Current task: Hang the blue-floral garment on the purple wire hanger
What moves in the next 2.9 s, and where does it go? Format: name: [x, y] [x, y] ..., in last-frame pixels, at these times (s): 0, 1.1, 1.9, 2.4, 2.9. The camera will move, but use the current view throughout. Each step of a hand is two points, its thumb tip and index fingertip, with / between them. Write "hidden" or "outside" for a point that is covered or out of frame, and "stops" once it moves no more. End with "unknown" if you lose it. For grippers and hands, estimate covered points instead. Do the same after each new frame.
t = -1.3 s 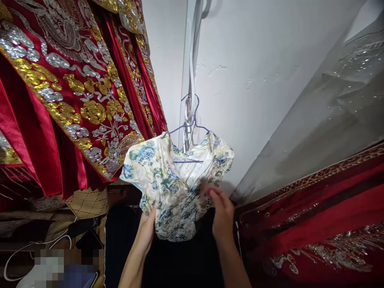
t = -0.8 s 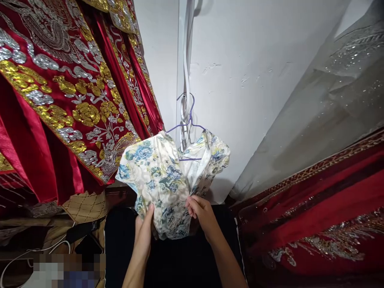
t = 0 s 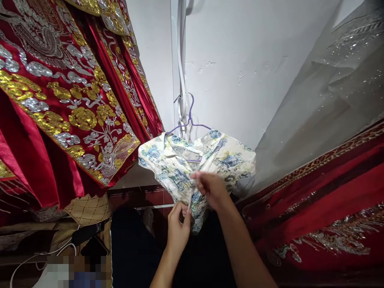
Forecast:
blue-floral white garment: [195, 172] [175, 174] [180, 204] [183, 238] [179, 192]
left hand: [190, 210]/[189, 216] [118, 154]/[121, 158] [213, 218]/[219, 223] [175, 196]/[182, 206] [152, 203]/[148, 205]
right hand: [196, 170]/[192, 178] [194, 187]/[194, 198] [198, 189]/[189, 202] [175, 222]/[170, 224] [195, 154]/[190, 144]

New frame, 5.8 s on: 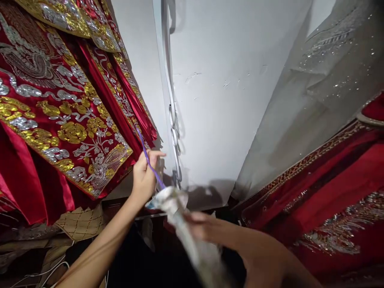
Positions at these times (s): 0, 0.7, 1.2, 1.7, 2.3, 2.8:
blue-floral white garment: [189, 236] [142, 239] [166, 181] [161, 187] [158, 187] [174, 179]
purple wire hanger: [151, 166] [136, 167] [167, 126] [167, 137] stops
left hand: [158, 157]/[165, 154] [152, 176]/[156, 154] [159, 222]/[158, 213] [157, 222]/[154, 216] [149, 220]/[146, 215] [174, 217]/[177, 217]
right hand: outside/[195, 223] [170, 176]/[172, 152] [189, 141]/[196, 121] [183, 202]/[183, 199] [179, 208]/[179, 221] [172, 215]/[173, 230]

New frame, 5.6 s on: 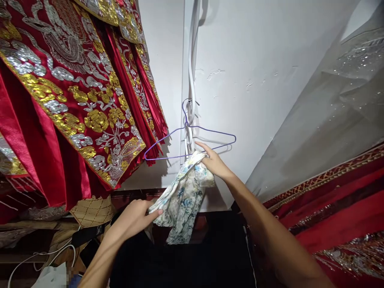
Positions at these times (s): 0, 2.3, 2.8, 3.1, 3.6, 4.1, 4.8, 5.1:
blue-floral white garment: [185, 194] [195, 192] [164, 243] [158, 192] [186, 181] [186, 184] [177, 181] [176, 182]
purple wire hanger: [189, 136] [156, 136] [175, 178] [194, 138] [200, 132] [199, 128] stops
left hand: [162, 211]/[153, 220] [164, 134]/[165, 130] [204, 164]/[213, 164] [148, 147]/[156, 144] [166, 196]/[162, 189] [165, 205]/[167, 201] [166, 206]/[168, 200] [165, 207]/[170, 202]
right hand: [202, 159]/[194, 147] [178, 149]/[173, 155] [176, 183]/[170, 153] [209, 167]/[221, 136] [220, 164]/[211, 138] [196, 157]/[191, 144] [189, 199]/[188, 208] [191, 201]/[190, 206]

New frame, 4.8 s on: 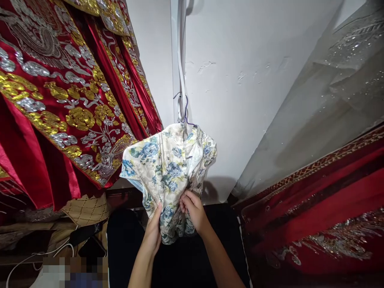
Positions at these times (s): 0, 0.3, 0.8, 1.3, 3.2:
blue-floral white garment: [171, 178] [170, 179] [171, 175] [184, 171] [199, 208]
left hand: [160, 203]/[163, 197] [159, 204]/[165, 199] [167, 208]/[152, 200] [189, 213]/[191, 220] [211, 217]/[216, 214]
right hand: [182, 195]/[182, 204] [184, 197]/[183, 201] [184, 207]/[190, 218] [194, 147]/[191, 155] [208, 181]/[191, 197]

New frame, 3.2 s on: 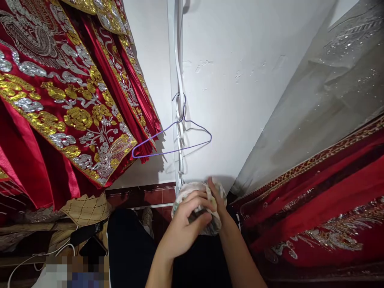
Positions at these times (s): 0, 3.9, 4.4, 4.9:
blue-floral white garment: [198, 204] [164, 223] [132, 199] [180, 176]
purple wire hanger: [177, 134] [156, 165] [170, 140] [178, 125]
left hand: [209, 212]/[214, 210] [168, 157]/[166, 165] unknown
right hand: [206, 178]/[190, 194] [201, 152]/[195, 136] [210, 124]/[198, 130] [246, 139]/[234, 140]

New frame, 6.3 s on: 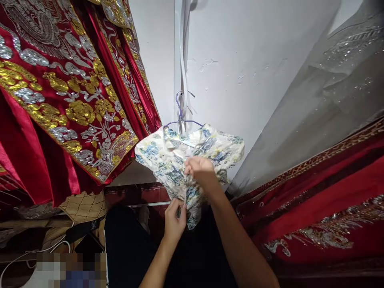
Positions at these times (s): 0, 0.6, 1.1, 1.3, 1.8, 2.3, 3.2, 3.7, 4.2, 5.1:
blue-floral white garment: [186, 164] [184, 169] [180, 168] [185, 183] [184, 190] [185, 196] [173, 179] [191, 170] [193, 171] [182, 221]
purple wire hanger: [182, 124] [182, 124] [182, 124] [182, 124] [182, 124] [182, 124] [182, 124] [182, 124] [179, 123] [156, 153]
left hand: [185, 205]/[185, 211] [183, 139]/[185, 137] [132, 164]/[135, 169] [158, 180]/[158, 181] [195, 199]/[203, 189] [157, 200]/[151, 209] [149, 143]/[153, 138] [144, 127]/[141, 130] [159, 130]/[148, 139] [165, 126]/[165, 143]
right hand: [186, 161]/[186, 170] [187, 139]/[186, 146] [187, 185]/[187, 195] [185, 208]/[188, 216] [191, 171]/[184, 178] [194, 154]/[187, 147] [212, 149]/[215, 131] [229, 133]/[236, 139] [221, 120]/[204, 136] [196, 164]/[188, 148]

